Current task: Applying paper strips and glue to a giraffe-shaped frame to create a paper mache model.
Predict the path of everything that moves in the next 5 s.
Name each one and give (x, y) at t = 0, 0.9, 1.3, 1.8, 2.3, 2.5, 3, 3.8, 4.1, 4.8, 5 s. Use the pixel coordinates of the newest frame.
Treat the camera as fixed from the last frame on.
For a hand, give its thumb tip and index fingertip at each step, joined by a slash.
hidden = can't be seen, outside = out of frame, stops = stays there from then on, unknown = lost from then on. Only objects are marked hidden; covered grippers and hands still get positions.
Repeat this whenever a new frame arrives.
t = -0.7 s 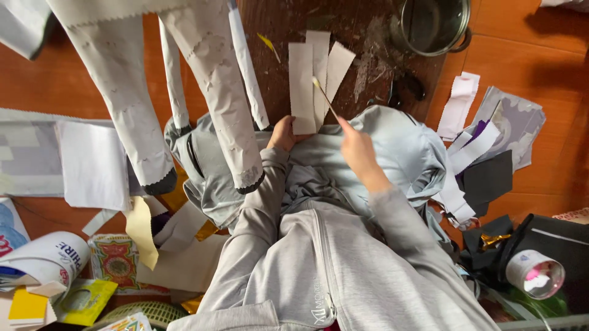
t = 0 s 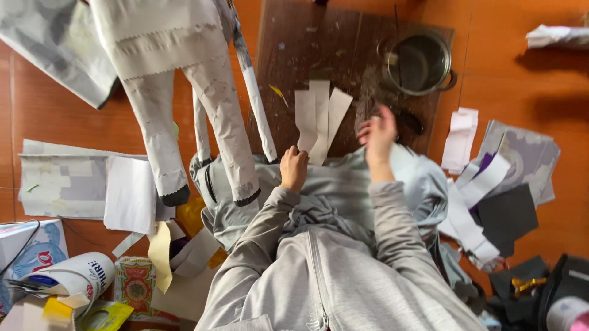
paper-covered bamboo giraffe frame: (166, 51) (166, 51) (166, 51) (166, 51) (198, 50) (203, 42) (208, 44) (208, 41) (210, 31) (203, 34) (184, 49)
white paper strip: (306, 120) (304, 126) (340, 149) (242, 79) outside outside outside outside outside outside hidden
left hand: (307, 159)/(307, 155) (309, 153)/(307, 141) (328, 150)/(330, 147) (178, 131)/(165, 132) (121, 26)/outside (124, 13)/outside (142, 15)/outside (142, 23)/(155, 1) (127, 27)/(151, 15) (202, 154)/(179, 108) (214, 132)/(198, 105)
right hand: (373, 118)/(376, 105) (376, 134)/(370, 133) (339, 152)/(343, 123) (311, 44)/(308, 45) outside outside outside outside (265, 13)/outside (259, 163)/(264, 103) (253, 144)/(258, 93)

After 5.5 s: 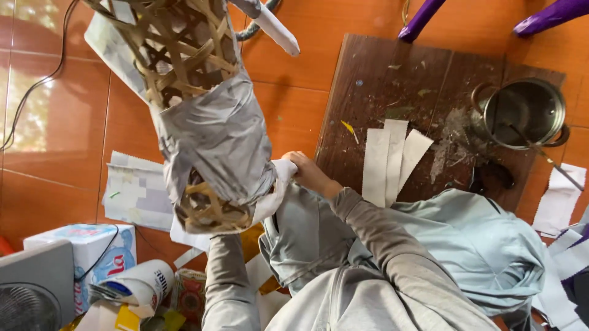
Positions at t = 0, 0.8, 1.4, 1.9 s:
paper-covered bamboo giraffe frame: (207, 120) (211, 115) (211, 115) (230, 107)
left hand: (251, 142)/(239, 124) (261, 194)/(260, 191) (271, 197)/(270, 192) (224, 177)/(191, 165)
right hand: (286, 175)/(281, 162) (338, 213)/(339, 205) (351, 217)/(348, 211) (267, 178)/(267, 157)

